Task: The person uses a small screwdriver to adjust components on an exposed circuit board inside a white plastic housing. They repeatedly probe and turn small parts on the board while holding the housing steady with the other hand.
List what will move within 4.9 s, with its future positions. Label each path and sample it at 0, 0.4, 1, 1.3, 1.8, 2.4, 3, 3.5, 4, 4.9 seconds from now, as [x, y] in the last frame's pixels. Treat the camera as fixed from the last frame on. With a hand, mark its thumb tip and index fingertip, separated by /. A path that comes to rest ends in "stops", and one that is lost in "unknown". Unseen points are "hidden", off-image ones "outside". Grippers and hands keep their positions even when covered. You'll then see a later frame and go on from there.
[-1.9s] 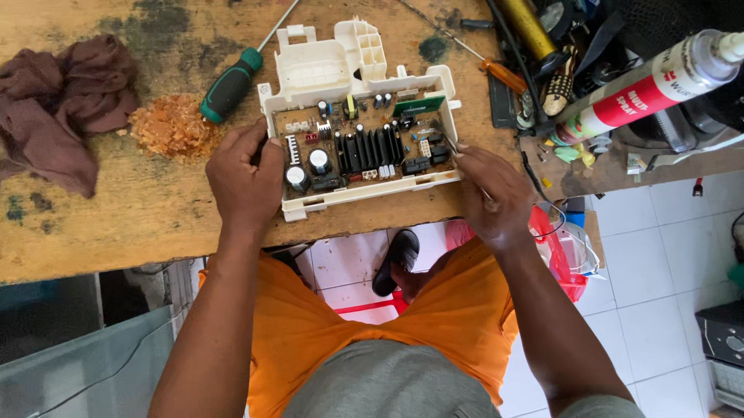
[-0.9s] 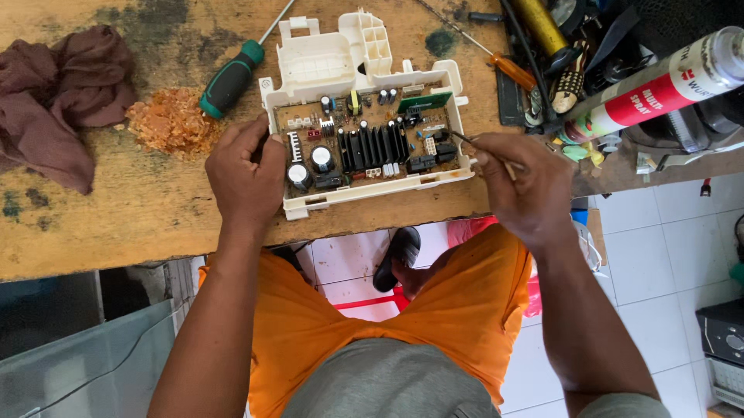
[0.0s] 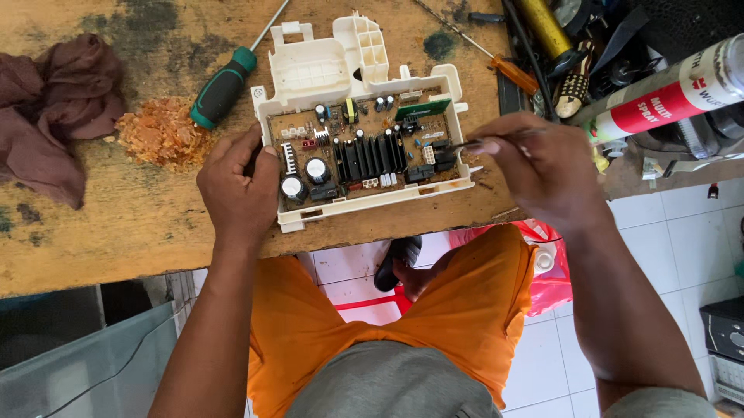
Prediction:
thin metal flat-tipped screwdriver tool: [491, 140] [484, 187] [494, 187] [503, 159] [476, 162] [494, 137] [476, 145] [462, 149] [463, 156] [476, 158]
right hand: [480, 141]/[469, 150] [472, 182]/[461, 188] [484, 184]/[472, 178] [491, 151]/[479, 144] [467, 161]/[456, 166] [475, 136]/[466, 139] [471, 142]/[460, 150] [467, 150]/[451, 157] [463, 157]/[447, 158] [474, 157]/[458, 152]

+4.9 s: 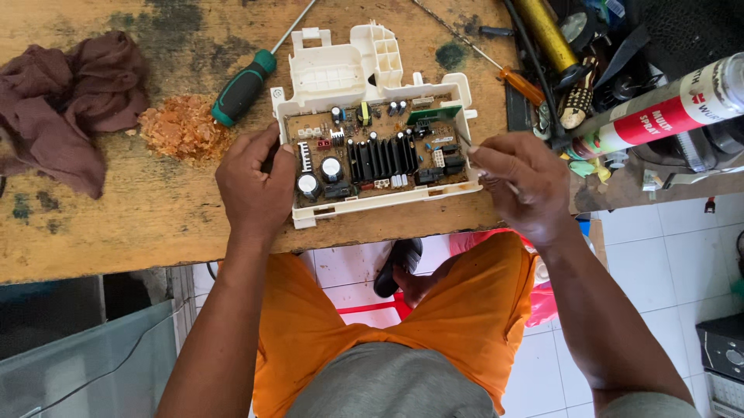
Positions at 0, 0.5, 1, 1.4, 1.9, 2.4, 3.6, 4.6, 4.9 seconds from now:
thin metal flat-tipped screwdriver tool: [486, 164] [486, 138] [504, 146] [450, 146] [488, 163] [480, 163] [451, 180] [514, 155] [497, 161]
right hand: [484, 163]/[469, 158] [489, 140]/[480, 134] [508, 147]/[503, 139] [454, 144]/[440, 142] [481, 163]/[471, 161] [469, 159]/[461, 160] [450, 191]/[441, 179] [514, 151]/[508, 150] [489, 157]/[489, 160]

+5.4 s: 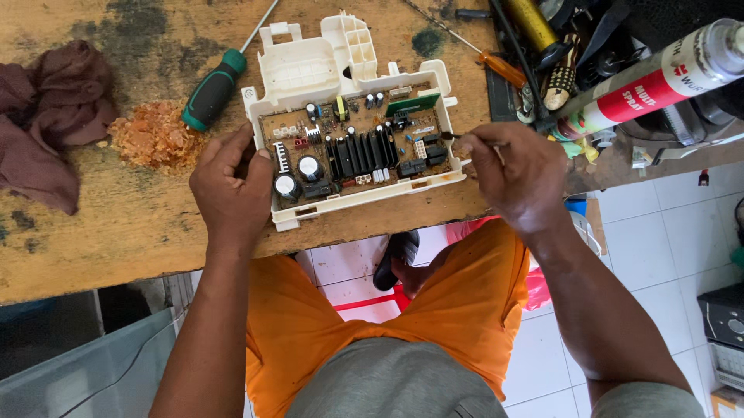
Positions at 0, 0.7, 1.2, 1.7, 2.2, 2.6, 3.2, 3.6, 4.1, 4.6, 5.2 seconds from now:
thin metal flat-tipped screwdriver tool: [482, 139] [468, 144] [485, 142] [495, 142] [479, 165] [472, 179] [504, 118] [499, 112] [463, 116] [497, 101] [447, 120]
right hand: [469, 137]/[471, 141] [458, 142]/[461, 146] [475, 143]/[473, 143] [486, 139]/[485, 145] [479, 164]/[461, 165] [467, 204]/[459, 188] [511, 103]/[503, 114] [510, 96]/[508, 94] [455, 108]/[463, 117] [494, 80]/[489, 107] [438, 123]/[445, 127]

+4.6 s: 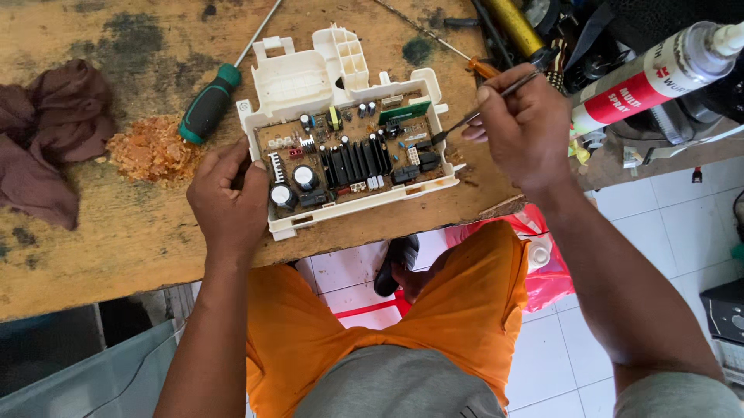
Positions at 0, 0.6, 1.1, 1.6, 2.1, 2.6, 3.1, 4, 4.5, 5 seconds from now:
thin metal flat-tipped screwdriver tool: [485, 107] [438, 126] [483, 105] [485, 113] [433, 149] [472, 136] [499, 124] [429, 138] [466, 125] [472, 111]
right hand: [481, 87]/[477, 113] [429, 130]/[436, 133] [476, 93]/[478, 97] [476, 104]/[483, 108] [429, 148]/[440, 154] [456, 136]/[458, 134] [495, 107]/[500, 117] [434, 139]/[431, 145] [455, 118]/[463, 125] [464, 102]/[470, 106]

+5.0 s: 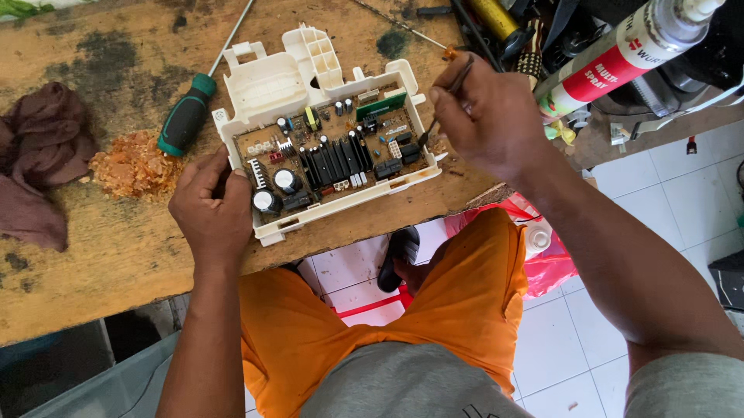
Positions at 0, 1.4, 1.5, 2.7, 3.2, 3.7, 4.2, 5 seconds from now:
thin metal flat-tipped screwdriver tool: [446, 100] [459, 107] [458, 108] [441, 110] [427, 106] [454, 108] [442, 113] [463, 113]
right hand: [437, 91]/[444, 95] [455, 99]/[453, 101] [448, 101]/[448, 102] [432, 114]/[426, 103] [418, 114]/[423, 123] [441, 107]/[447, 104] [430, 117]/[427, 111] [450, 109]/[446, 122]

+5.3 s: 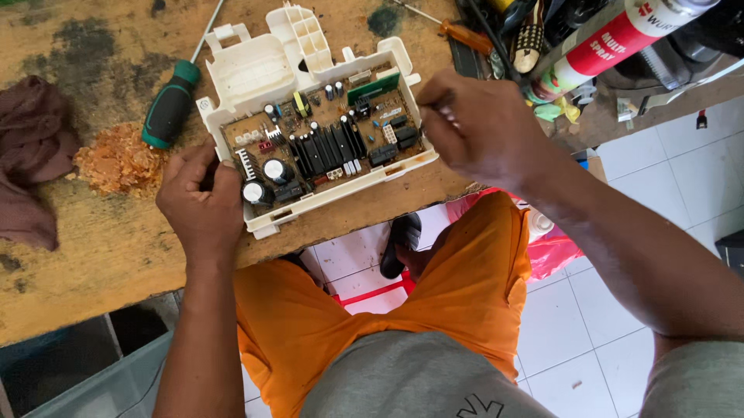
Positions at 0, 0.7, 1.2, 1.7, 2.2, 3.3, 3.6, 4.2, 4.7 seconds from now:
thin metal flat-tipped screwdriver tool: [435, 110] [460, 99] [463, 102] [462, 98] [432, 115] [442, 87] [434, 58] [422, 69] [432, 125]
right hand: [426, 108]/[428, 110] [441, 97]/[438, 105] [450, 91]/[445, 109] [452, 88]/[453, 90] [420, 111]/[423, 114] [431, 79]/[430, 94] [442, 66]/[424, 64] [417, 71]/[410, 78] [421, 117]/[434, 128]

